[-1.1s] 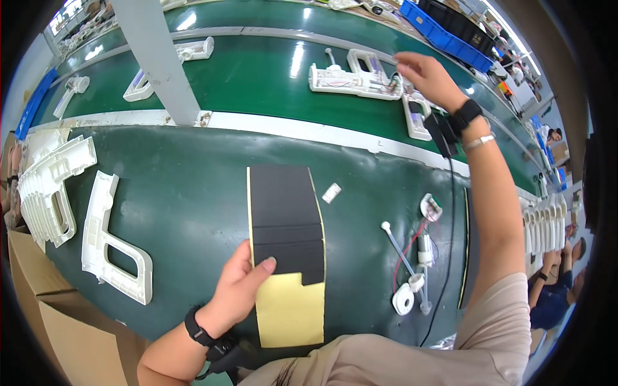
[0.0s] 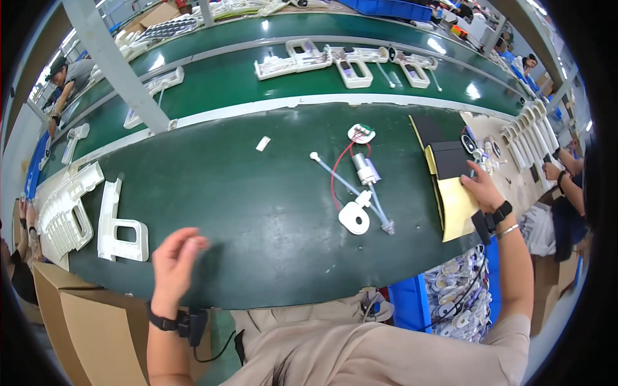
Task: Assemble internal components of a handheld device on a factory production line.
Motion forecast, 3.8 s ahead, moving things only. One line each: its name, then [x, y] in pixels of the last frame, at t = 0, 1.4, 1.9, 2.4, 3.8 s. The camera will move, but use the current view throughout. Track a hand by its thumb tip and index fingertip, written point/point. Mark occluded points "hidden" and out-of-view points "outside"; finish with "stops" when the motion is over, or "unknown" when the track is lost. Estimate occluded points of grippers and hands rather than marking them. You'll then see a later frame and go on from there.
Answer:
black and yellow foam adhesive sheet: [453, 185] [459, 170] stops
white plastic housing half with handle: [109, 223] [221, 195] [267, 180] stops
motor pump assembly with wires and tubes: [365, 173] [365, 173] [365, 173] [382, 183] [403, 221]
left hand: [196, 244]/[199, 232] [239, 268]/[243, 251] [257, 267]/[256, 245] [266, 237]/[272, 207] [404, 117]/[393, 95]
right hand: [463, 177]/[465, 162] [285, 251]/[264, 229] [374, 128]/[388, 120] [369, 138]/[374, 129] [394, 227]/[365, 208]

